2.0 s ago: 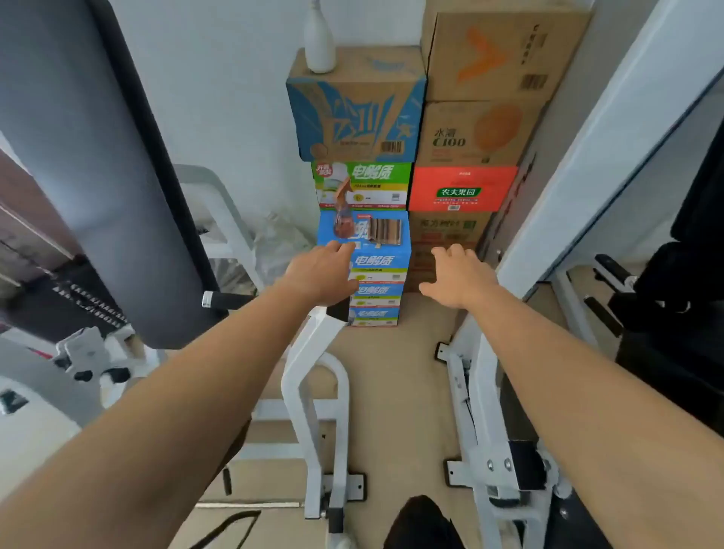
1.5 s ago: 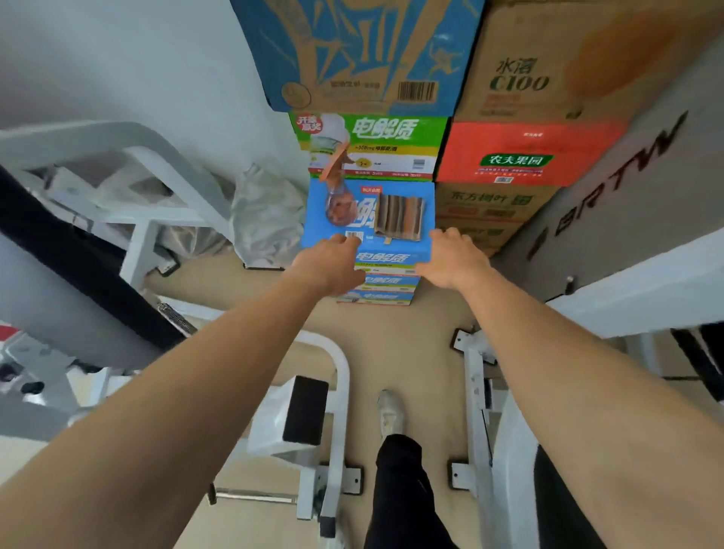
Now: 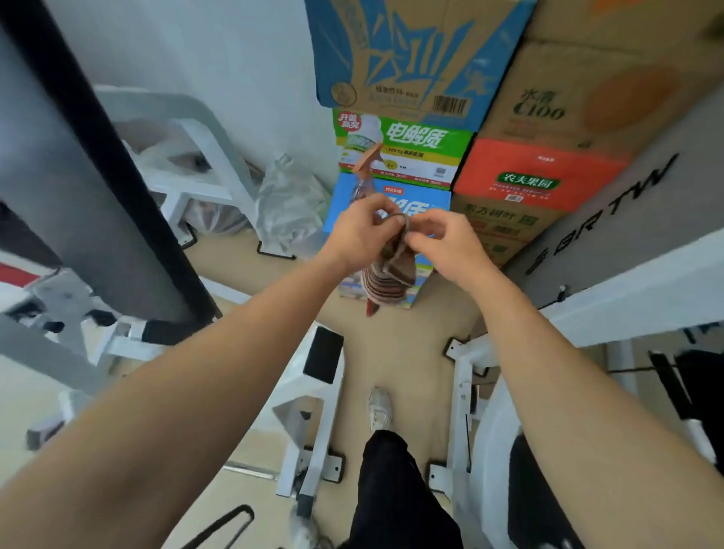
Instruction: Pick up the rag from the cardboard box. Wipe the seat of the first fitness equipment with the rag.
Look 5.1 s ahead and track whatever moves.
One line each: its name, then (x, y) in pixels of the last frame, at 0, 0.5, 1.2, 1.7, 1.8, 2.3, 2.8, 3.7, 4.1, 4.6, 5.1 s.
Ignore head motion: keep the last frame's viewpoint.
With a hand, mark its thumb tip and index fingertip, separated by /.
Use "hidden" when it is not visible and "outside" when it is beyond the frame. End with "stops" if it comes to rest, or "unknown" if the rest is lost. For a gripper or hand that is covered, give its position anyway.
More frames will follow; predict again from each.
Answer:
striped brown rag: (389, 266) (111, 405) outside (67, 449) (70, 439) (117, 369) (157, 404) (187, 382) (177, 408) (141, 446) (155, 418)
left hand: (401, 219)/(396, 224) (105, 362)/(83, 353) outside (51, 452)/(60, 443) (58, 429)/(66, 421) (88, 377)/(92, 364) (144, 401)/(146, 387) (182, 378)/(183, 359) (173, 416)/(183, 394) (134, 460)/(138, 437) (148, 425)/(147, 406)
right hand: (405, 238)/(405, 230) (174, 333)/(145, 364) (36, 474)/(31, 494) (102, 430)/(86, 448) (112, 417)/(89, 433) (143, 370)/(139, 364) (162, 405)/(169, 387) (189, 381)/(205, 361) (181, 419)/(199, 397) (145, 457)/(162, 433) (160, 420)/(176, 398)

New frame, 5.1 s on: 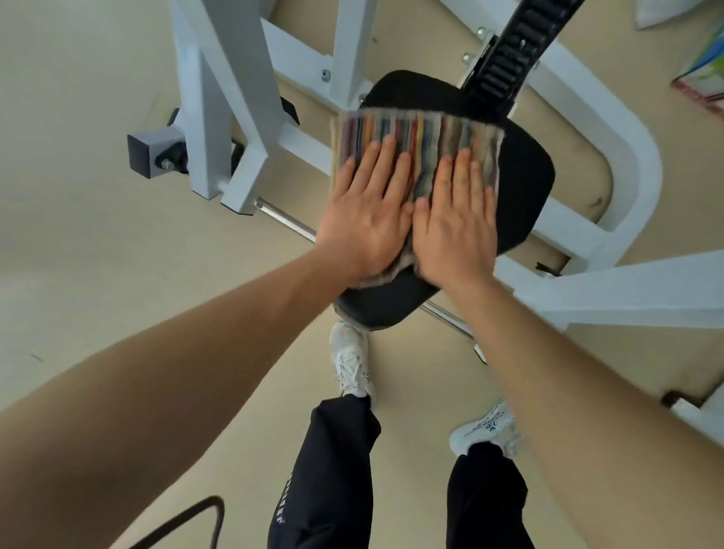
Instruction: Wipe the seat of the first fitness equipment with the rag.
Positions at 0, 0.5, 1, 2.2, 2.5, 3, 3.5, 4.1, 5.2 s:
striped brown rag: (415, 190) (434, 161) (481, 159) (507, 167) (501, 180) (377, 117) (372, 123) (371, 144) (366, 267)
left hand: (410, 200)/(396, 157) (441, 159)/(429, 115) (508, 154)/(510, 121) (543, 156)/(534, 144) (524, 180)/(536, 147) (371, 81)/(389, 97) (361, 96)/(380, 108) (342, 112)/(355, 120) (341, 297)/(337, 269)
right hand: (425, 199)/(454, 162) (449, 172)/(481, 137) (512, 162)/(544, 151) (553, 158)/(539, 171) (543, 203)/(545, 195) (377, 84)/(385, 60) (369, 92)/(380, 58) (364, 117)/(382, 77) (361, 307)/(356, 254)

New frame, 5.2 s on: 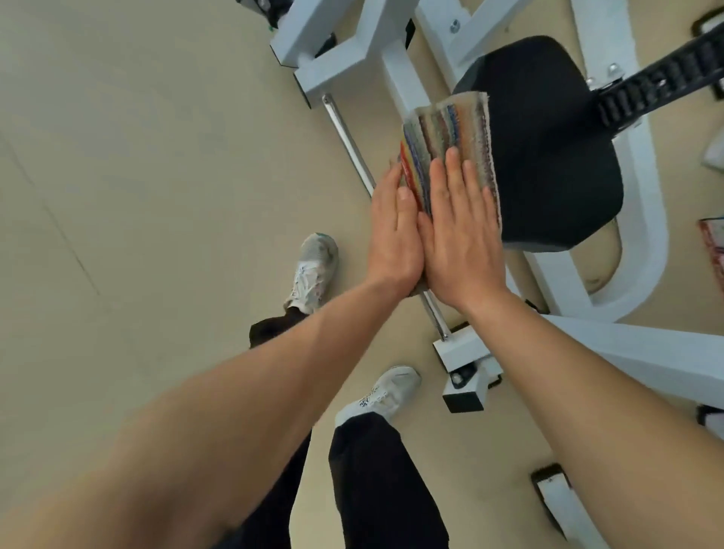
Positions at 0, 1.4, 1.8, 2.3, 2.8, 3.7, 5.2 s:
striped brown rag: (445, 175) (506, 198) (492, 203) (570, 202) (566, 196) (563, 208) hidden
left hand: (407, 188)/(408, 168) (521, 221)/(557, 192) (495, 222)/(527, 192) (619, 208)/(628, 194) (609, 206)/(625, 183) (589, 226)/(618, 207) unknown
right hand: (419, 209)/(442, 160) (523, 230)/(531, 238) (497, 231)/(513, 230) (619, 209)/(597, 199) (614, 216)/(604, 203) (590, 238)/(581, 221) unknown

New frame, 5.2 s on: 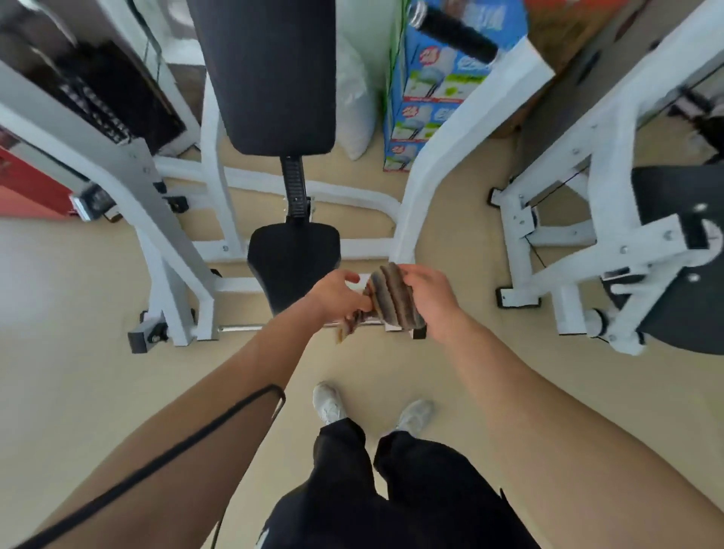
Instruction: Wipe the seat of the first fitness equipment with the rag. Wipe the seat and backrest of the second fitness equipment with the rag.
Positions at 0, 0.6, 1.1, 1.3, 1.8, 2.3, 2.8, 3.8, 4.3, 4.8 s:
striped brown rag: (387, 299) outside outside outside outside outside outside outside outside outside
left hand: (374, 312)/(361, 287) (708, 369)/(695, 317) outside outside outside outside outside outside outside outside
right hand: (401, 280)/(389, 275) outside outside outside outside outside outside outside outside outside

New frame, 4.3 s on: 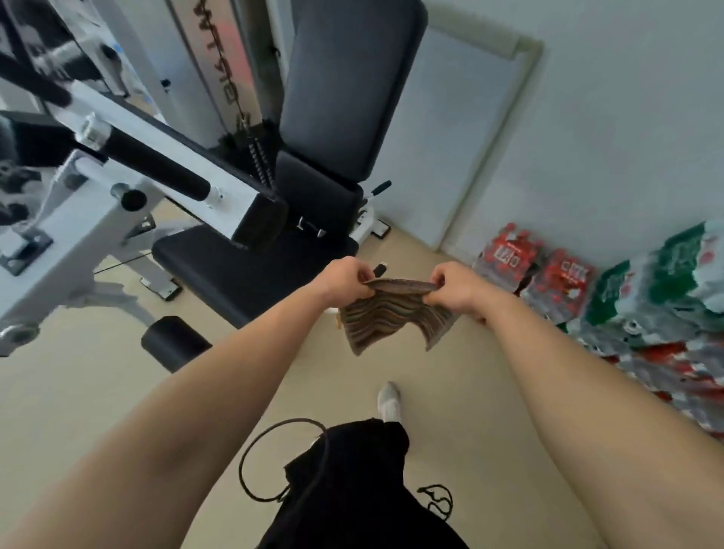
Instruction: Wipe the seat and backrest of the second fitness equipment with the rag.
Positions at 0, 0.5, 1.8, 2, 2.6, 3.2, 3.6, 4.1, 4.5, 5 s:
striped brown rag: (396, 310) (391, 215) (256, 210) (274, 236) (236, 230) (240, 241) (223, 256) (216, 262) (282, 299) (248, 240)
left hand: (373, 291)/(374, 286) (371, 220)/(366, 215) (253, 236)/(255, 236) (289, 263)/(290, 266) (230, 227)/(208, 225) (238, 242)/(215, 244) (223, 262)/(197, 269) (217, 266)/(191, 274) (293, 309)/(270, 320) (253, 246)/(230, 245)
right hand: (426, 303)/(430, 294) (405, 203)/(408, 206) (284, 223)/(277, 225) (301, 248)/(297, 248) (238, 225)/(228, 213) (240, 238)/(225, 226) (222, 255)/(202, 247) (216, 259)/(194, 253) (292, 298)/(269, 292) (254, 238)/(243, 228)

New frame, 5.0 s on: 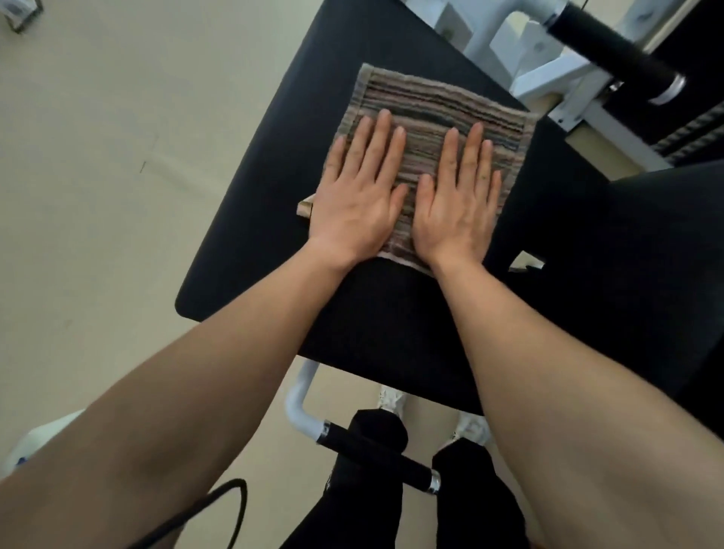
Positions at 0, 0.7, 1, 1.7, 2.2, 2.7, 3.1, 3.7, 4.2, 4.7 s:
striped brown rag: (421, 168) (462, 186) (412, 323) (460, 127) (439, 71) (389, 36) (397, 43) (539, 137) (518, 134) (596, 209)
left hand: (398, 187)/(388, 134) (444, 203)/(439, 151) (398, 350)/(408, 301) (453, 131)/(442, 77) (436, 36)/(419, 45) outside/(373, 13) outside/(378, 9) (519, 98)/(494, 116) (518, 92)/(494, 103) (621, 203)/(595, 210)
right hand: (431, 179)/(461, 139) (476, 189)/(512, 158) (419, 354)/(460, 334) (480, 115)/(507, 74) (455, 53)/(458, 26) (411, 6)/(411, 16) (415, 1)/(409, 10) (559, 132)/(539, 143) (538, 115)/(515, 132) (625, 226)/(619, 234)

